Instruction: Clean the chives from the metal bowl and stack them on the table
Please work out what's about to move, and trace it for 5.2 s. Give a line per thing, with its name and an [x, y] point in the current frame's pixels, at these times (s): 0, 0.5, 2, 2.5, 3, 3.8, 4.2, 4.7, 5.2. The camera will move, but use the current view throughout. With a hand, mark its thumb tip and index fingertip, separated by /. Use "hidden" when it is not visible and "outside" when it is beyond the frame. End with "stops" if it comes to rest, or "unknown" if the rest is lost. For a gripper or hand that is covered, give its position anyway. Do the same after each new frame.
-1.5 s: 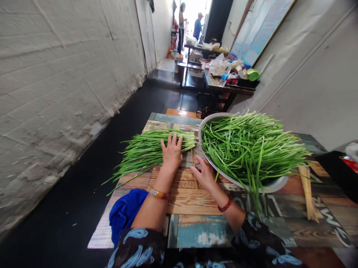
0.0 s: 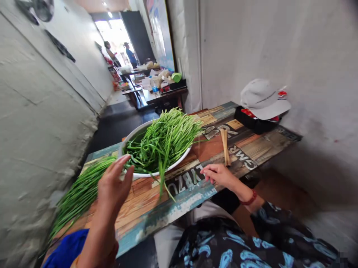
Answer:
single bamboo skewer: hidden hidden [221, 143] [213, 170] [198, 159] [202, 138] [202, 139] [201, 147] [197, 144]
green chive stalk: hidden hidden hidden hidden hidden [163, 149] [162, 161] [171, 174] [174, 162]
left hand: [135, 165]/[134, 155] [160, 184]/[158, 177] [157, 207]/[159, 201] [166, 209]/[166, 202] [209, 181]/[210, 188] [172, 134]/[174, 136] [173, 128]/[171, 129] [189, 140]/[187, 146] [190, 134]/[187, 138]
right hand: [203, 171]/[201, 175] [228, 147]/[224, 148] [216, 141]/[218, 140] [209, 177]/[211, 182] [197, 152]/[195, 154] [199, 134]/[197, 137] [199, 135]/[196, 138] [197, 140]/[193, 143] [195, 141]/[190, 144]

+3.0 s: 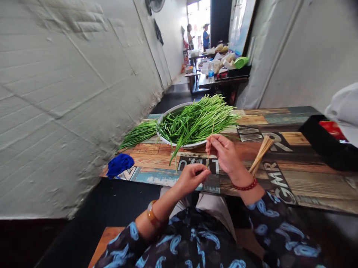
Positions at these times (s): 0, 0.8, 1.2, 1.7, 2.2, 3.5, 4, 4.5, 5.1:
single bamboo skewer: [210, 147] [226, 130] [226, 132] [219, 138] [217, 133] [211, 135] stops
green chive stalk: hidden [188, 126] [181, 135] [180, 147] [187, 138] stops
left hand: [211, 172]/[209, 179] [202, 117]/[203, 119] [203, 110]/[201, 111] [210, 126]/[207, 132] [213, 120]/[211, 124] [205, 126]/[208, 128] [206, 127]/[209, 128] [206, 126]/[208, 129] [206, 126]/[208, 131]
right hand: [211, 139]/[208, 141] [224, 124]/[221, 127] [223, 125]/[220, 128] [218, 129]/[214, 131] [216, 130]/[211, 130] [213, 138]/[205, 131] stops

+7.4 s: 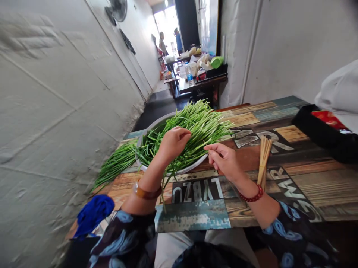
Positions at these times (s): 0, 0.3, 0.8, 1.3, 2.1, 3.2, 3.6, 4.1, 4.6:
green chive stalk: [182, 161] [188, 160] [188, 160] [185, 161] [187, 160] [197, 160] stops
green chive stalk: hidden hidden [179, 144] [172, 151] [173, 153] [181, 156] stops
left hand: [190, 136]/[193, 136] [195, 134]/[196, 136] [196, 136]/[200, 134] [193, 129]/[192, 129] [203, 127]/[201, 129] [205, 144]/[206, 144] stops
right hand: [208, 151]/[203, 150] [208, 149]/[204, 149] [209, 149]/[204, 148] [210, 148]/[204, 148] [212, 148]/[205, 146] [210, 153]/[203, 147] [210, 153]/[202, 147] [211, 155]/[200, 145] [210, 154]/[200, 144]

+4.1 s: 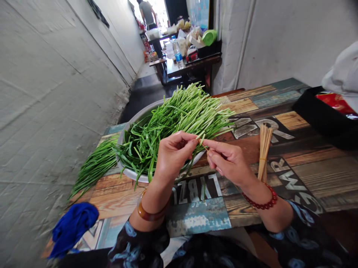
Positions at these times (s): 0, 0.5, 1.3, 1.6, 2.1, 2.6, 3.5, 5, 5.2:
single bamboo skewer: [208, 150] [208, 150] [210, 149] [211, 155] [193, 218] outside [196, 154] [198, 152] [197, 152]
green chive stalk: [191, 161] [191, 161] [191, 160] [186, 166] [141, 231] [109, 230] [169, 164] stops
green chive stalk: [171, 158] [171, 158] [170, 157] [171, 167] [123, 248] [68, 259] [158, 160] [159, 164] [158, 164]
left hand: [200, 141]/[200, 141] [199, 141]/[199, 141] [200, 140]/[197, 142] [206, 147]/[202, 151] [180, 204]/[177, 209] [140, 207]/[140, 214] [188, 144]/[189, 144] [190, 141]/[190, 145] [190, 141]/[191, 144]
right hand: [208, 154]/[195, 142] [208, 154]/[194, 140] [209, 152]/[199, 142] [211, 154]/[206, 150] [187, 202]/[182, 183] [151, 210]/[150, 183] [194, 151]/[189, 145] [196, 150]/[190, 143] [196, 150]/[191, 143]

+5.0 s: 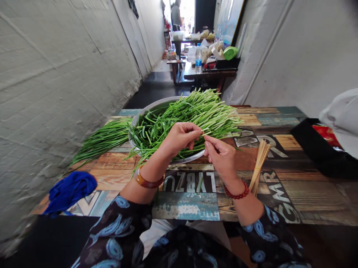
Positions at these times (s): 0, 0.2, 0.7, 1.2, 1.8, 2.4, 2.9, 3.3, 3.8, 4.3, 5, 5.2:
single bamboo skewer: [206, 146] [206, 146] [206, 145] [205, 145] [205, 145] [204, 145] [206, 145] [207, 145] [210, 156] [211, 154] stops
green chive stalk: [179, 152] [178, 152] [178, 151] [179, 153] [179, 152] [179, 152] [180, 152] [180, 151] [180, 152] [185, 149] stops
green chive stalk: [172, 147] [171, 147] [171, 147] [172, 148] [172, 147] [173, 147] [174, 148] [175, 148] [175, 148] [184, 145] stops
left hand: [204, 133]/[202, 138] [204, 133]/[203, 137] [204, 134]/[202, 138] [204, 136]/[201, 140] [207, 138]/[203, 137] [205, 136]/[202, 140] [208, 140]/[205, 143] [208, 140]/[204, 143] [208, 140]/[206, 144] [204, 124]/[206, 125] [209, 122]/[203, 122] [209, 124]/[204, 125]
right hand: [205, 143]/[200, 137] [206, 143]/[201, 137] [206, 143]/[201, 138] [205, 143]/[203, 142] [205, 143]/[204, 142] [205, 143]/[203, 146] [206, 142]/[204, 143] [206, 142]/[203, 144] [206, 142]/[203, 145] [208, 140]/[206, 145] stops

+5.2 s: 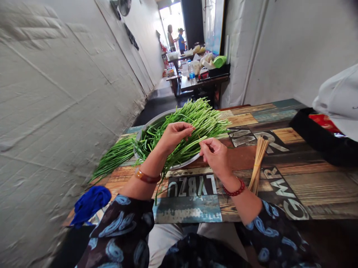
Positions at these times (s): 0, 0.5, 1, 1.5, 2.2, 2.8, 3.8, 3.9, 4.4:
left hand: [196, 130]/[194, 132] [198, 136]/[196, 137] [198, 136]/[196, 139] [197, 136]/[196, 138] [198, 137]/[195, 140] [199, 138]/[197, 141] [201, 137]/[197, 140] [201, 138]/[197, 141] [201, 140]/[198, 146]

